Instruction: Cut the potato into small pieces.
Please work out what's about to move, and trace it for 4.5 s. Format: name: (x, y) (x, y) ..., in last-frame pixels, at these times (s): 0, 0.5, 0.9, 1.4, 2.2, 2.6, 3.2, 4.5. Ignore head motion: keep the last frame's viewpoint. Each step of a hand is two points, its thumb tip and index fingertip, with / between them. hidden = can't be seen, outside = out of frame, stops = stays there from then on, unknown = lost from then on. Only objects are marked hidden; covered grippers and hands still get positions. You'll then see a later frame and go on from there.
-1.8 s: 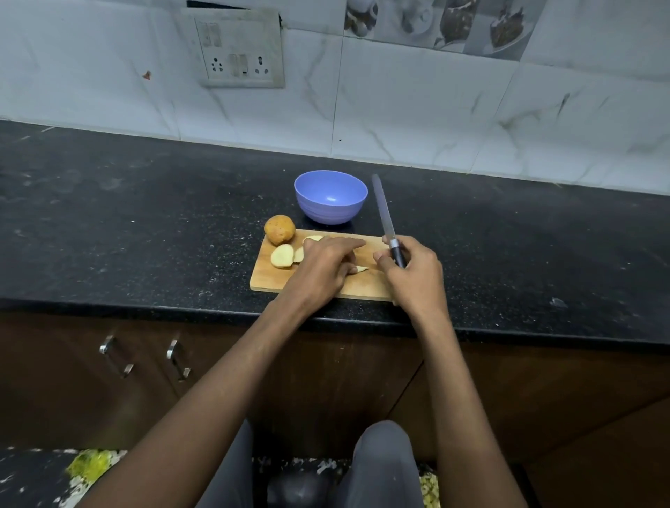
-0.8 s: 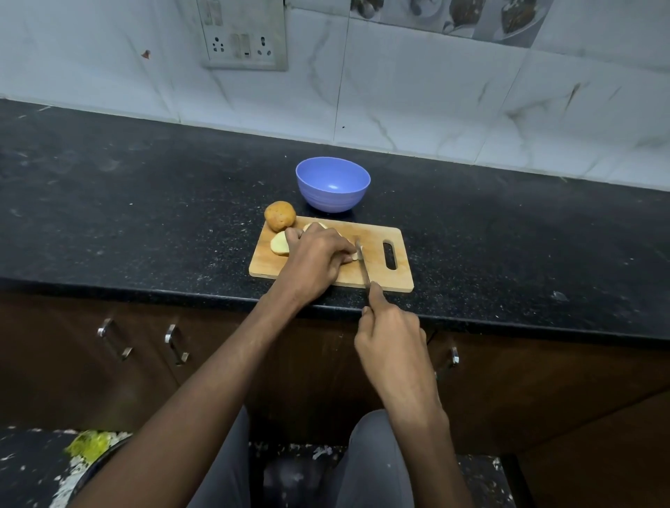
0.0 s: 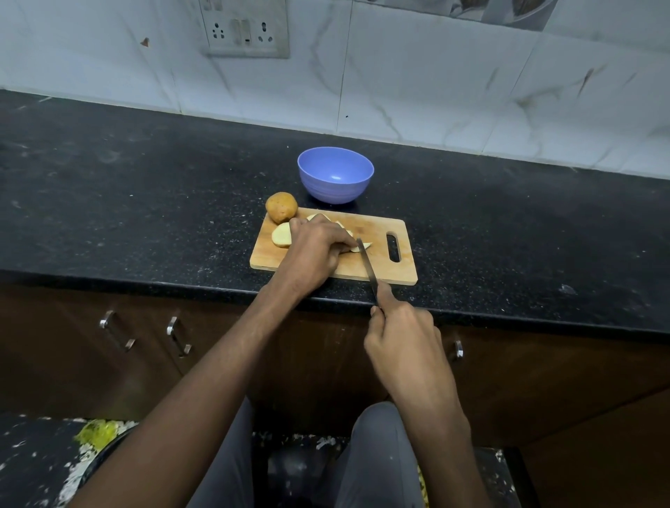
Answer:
black-handled kitchen knife: (372, 275) (371, 276) (385, 213) (371, 202) (376, 256) (367, 277) (364, 271) (352, 271)
thin pointed potato strip: (357, 248) (355, 250) (338, 226) stops
left hand: (342, 246)/(358, 244) (347, 248)/(355, 240) (333, 228)/(337, 219) (332, 236)/(337, 226) (341, 247)/(343, 218) (339, 246)/(339, 223) (334, 245)/(331, 234) (322, 244)/(327, 239)
right hand: (378, 301)/(380, 269) (374, 296)/(360, 286) (358, 249)/(378, 234) (363, 231)/(371, 218) (377, 283)/(383, 243) (369, 305)/(378, 267) (368, 300)/(370, 266) (359, 299)/(354, 277)

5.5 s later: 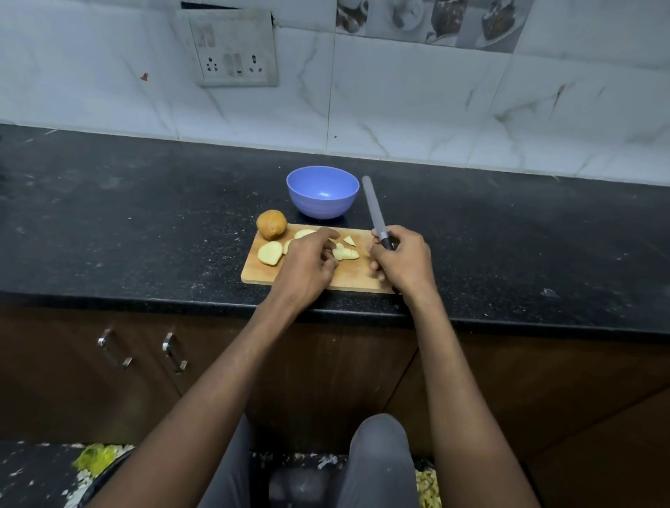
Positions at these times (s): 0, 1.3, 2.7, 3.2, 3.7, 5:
black-handled kitchen knife: (377, 218) (369, 219) (382, 213) (364, 225) (346, 270) (335, 271)
left hand: (329, 258)/(337, 233) (339, 241)/(346, 212) (317, 260)/(318, 259) (332, 264)/(338, 251) (316, 258)/(326, 233) (319, 260)/(308, 243)
right hand: (375, 245)/(375, 236) (350, 252)/(364, 236) (369, 233)/(374, 227) (357, 250)/(360, 247) (350, 285)/(348, 257) (340, 296)/(342, 277)

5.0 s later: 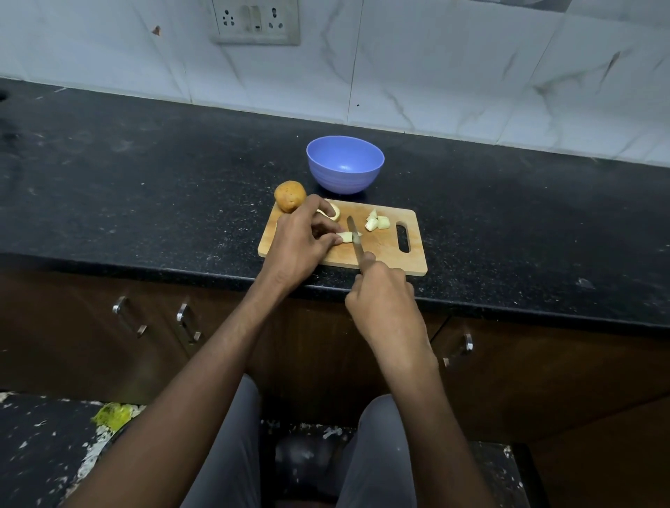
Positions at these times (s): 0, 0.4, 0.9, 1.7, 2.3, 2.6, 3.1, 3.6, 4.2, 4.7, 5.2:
black-handled kitchen knife: (358, 249) (361, 251) (352, 257) (402, 220) (414, 199) (400, 196) (397, 191) (391, 193) (397, 190) (408, 181) (405, 183)
potato strip: (347, 238) (344, 236) (343, 236) (344, 224) hidden hidden hidden hidden hidden hidden hidden
round potato slice: (309, 220) (309, 220) (309, 220) (309, 220) (309, 220) (309, 220) (309, 220) (309, 220) (309, 220) (315, 221) (332, 227)
left hand: (340, 237)/(329, 217) (338, 236)/(329, 216) (336, 233)/(326, 213) (340, 224)/(333, 205) (338, 202)/(353, 189) (343, 238)/(347, 221) (351, 225)/(360, 213) (352, 224)/(359, 212) (362, 225)/(360, 215) (326, 230)/(315, 203) (339, 235)/(331, 197)
right hand: (362, 276)/(364, 255) (365, 273)/(365, 246) (357, 286)/(361, 257) (404, 244)/(403, 211) (407, 222)/(405, 207) (378, 226)/(395, 217) (381, 224)/(392, 207) (367, 231)/(385, 211) (376, 222)/(391, 207) (395, 209)/(396, 199) (393, 212)/(397, 200)

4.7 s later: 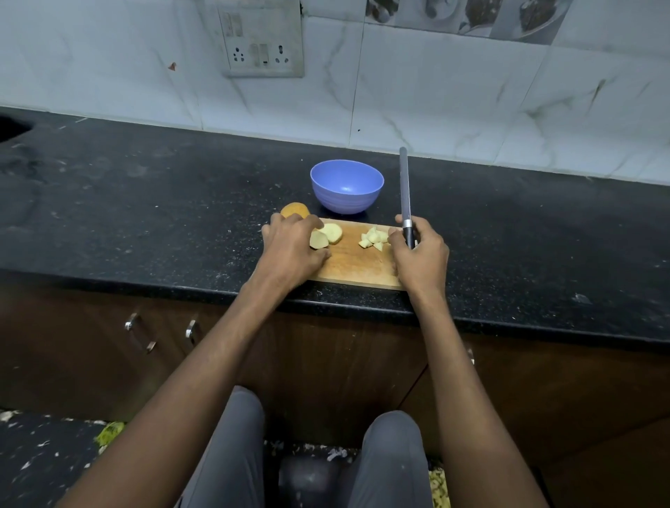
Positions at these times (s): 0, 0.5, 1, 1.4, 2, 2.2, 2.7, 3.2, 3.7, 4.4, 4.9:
black-handled kitchen knife: (406, 202) (404, 204) (397, 206) (373, 244) (354, 267) (356, 266) (355, 267) (352, 267) (348, 259) (347, 266) (346, 270)
round potato slice: (318, 240) (334, 246) (346, 253) (346, 253) (346, 253) (347, 253) (348, 254) (345, 253) stops
left hand: (329, 249)/(318, 223) (341, 253)/(333, 218) (355, 264)/(344, 233) (346, 258)/(341, 244) (344, 256)/(342, 239) stops
right hand: (395, 228)/(396, 219) (392, 231)/(396, 220) (396, 231)/(392, 226) (374, 264)/(374, 237) (354, 296)/(370, 260) (358, 296)/(370, 260) (354, 301)/(370, 263) (352, 307)/(361, 275) (347, 295)/(361, 256) (346, 302)/(361, 262) (347, 311)/(361, 271)

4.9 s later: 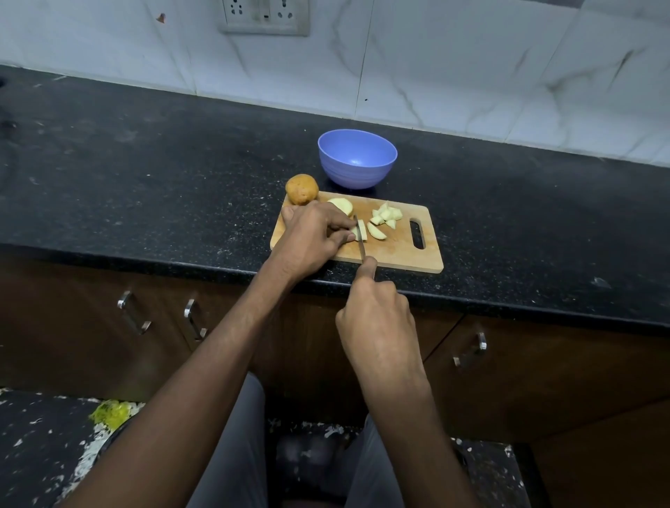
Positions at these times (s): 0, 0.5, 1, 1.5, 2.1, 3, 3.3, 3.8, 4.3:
black-handled kitchen knife: (361, 247) (362, 251) (363, 259) (415, 199) (366, 195) (404, 198) (391, 217) (382, 251) (382, 252)
left hand: (353, 231)/(356, 220) (351, 232)/(354, 220) (354, 235)/(354, 226) (356, 230)/(346, 224) (341, 230)/(346, 218) (365, 233)/(374, 221) (356, 235)/(380, 205) (356, 235)/(361, 192) (357, 236)/(363, 193)
right hand: (362, 291)/(377, 249) (363, 285)/(368, 260) (362, 283)/(362, 268) (387, 235)/(409, 219) (364, 235)/(373, 216) (397, 231)/(403, 222) (388, 241)/(389, 241) (385, 277)/(398, 241) (387, 281)/(399, 244)

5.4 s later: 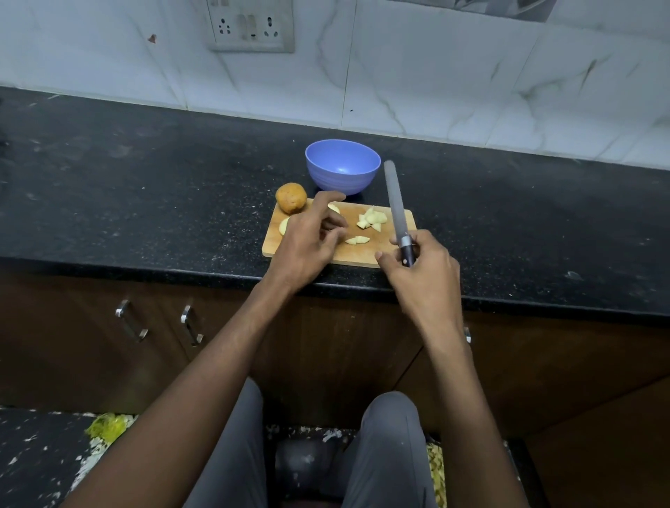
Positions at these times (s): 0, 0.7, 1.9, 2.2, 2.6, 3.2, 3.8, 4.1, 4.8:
black-handled kitchen knife: (399, 216) (374, 190) (394, 191) (393, 194) (370, 237) (361, 252) (363, 254) (359, 248) (357, 254)
small potato wedge: hidden (340, 224) (351, 231) (353, 238) (353, 238) (351, 238) (351, 238) (349, 238) (345, 238)
left hand: (342, 229)/(343, 197) (339, 236)/(336, 220) (342, 232)/(342, 229) (342, 234)/(346, 230) (345, 235)/(346, 229) (342, 234)/(346, 229) (341, 236)/(346, 231) (343, 237)/(346, 233) (343, 235)/(342, 228)
right hand: (380, 250)/(392, 240) (374, 225)/(382, 213) (364, 229)/(386, 218) (383, 217)/(388, 221) (372, 263)/(378, 231) (367, 278)/(376, 247) (370, 280)/(373, 254) (365, 272)/(363, 256) (360, 282)/(364, 259)

